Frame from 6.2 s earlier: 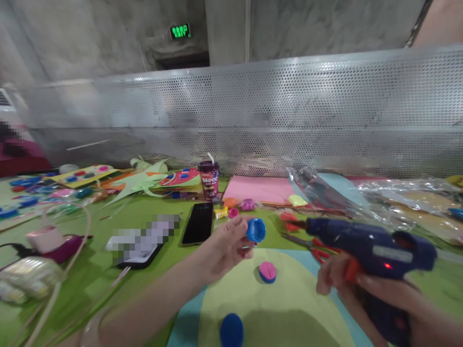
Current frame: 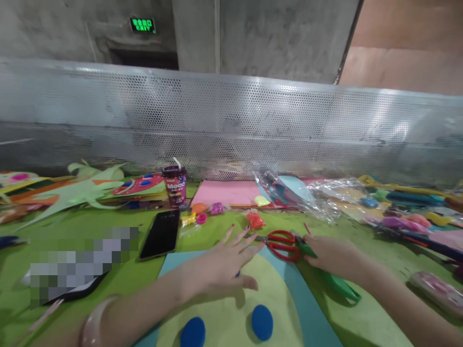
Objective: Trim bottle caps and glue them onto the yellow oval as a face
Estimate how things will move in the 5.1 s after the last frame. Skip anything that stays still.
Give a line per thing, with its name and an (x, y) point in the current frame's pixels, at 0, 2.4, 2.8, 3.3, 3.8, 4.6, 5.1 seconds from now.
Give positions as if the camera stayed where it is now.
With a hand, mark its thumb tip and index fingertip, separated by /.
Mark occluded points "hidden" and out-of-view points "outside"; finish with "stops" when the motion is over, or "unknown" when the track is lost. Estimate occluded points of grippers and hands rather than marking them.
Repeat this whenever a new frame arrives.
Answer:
red clay in clear wrapper: (255, 221) (246, 217) (242, 212) (231, 216) (234, 218) (221, 219) (228, 216)
left hand: (261, 291)/(266, 242) (236, 272)/(249, 230) (216, 205)/(224, 204) (227, 215)/(229, 215) (230, 218)/(228, 219) (229, 217)/(226, 221) (229, 220)/(230, 225)
right hand: (307, 255)/(307, 247) (242, 217)/(243, 210) (238, 210)/(240, 207) (228, 221)/(229, 209) (231, 222)/(234, 217) (233, 224)/(231, 228) (234, 221)/(233, 226)

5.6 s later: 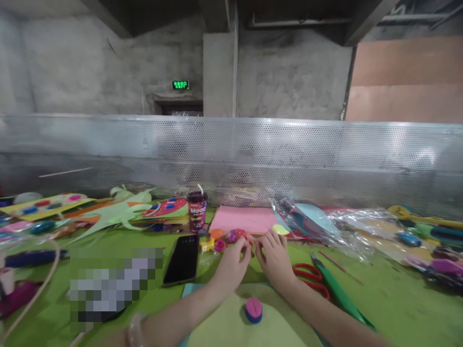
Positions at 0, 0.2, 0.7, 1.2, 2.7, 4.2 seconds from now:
red clay in clear wrapper: (247, 244) (245, 246) (242, 250) stops
left hand: (250, 247)/(252, 255) (248, 250)/(248, 258) (247, 255)/(249, 236) (238, 254)/(249, 232) (243, 255)/(242, 246) (241, 255)/(244, 236)
right hand: (256, 243)/(255, 247) (253, 241)/(253, 244) (254, 244)/(250, 244) (247, 254)/(242, 252) (249, 252)/(243, 248) (247, 252)/(244, 246)

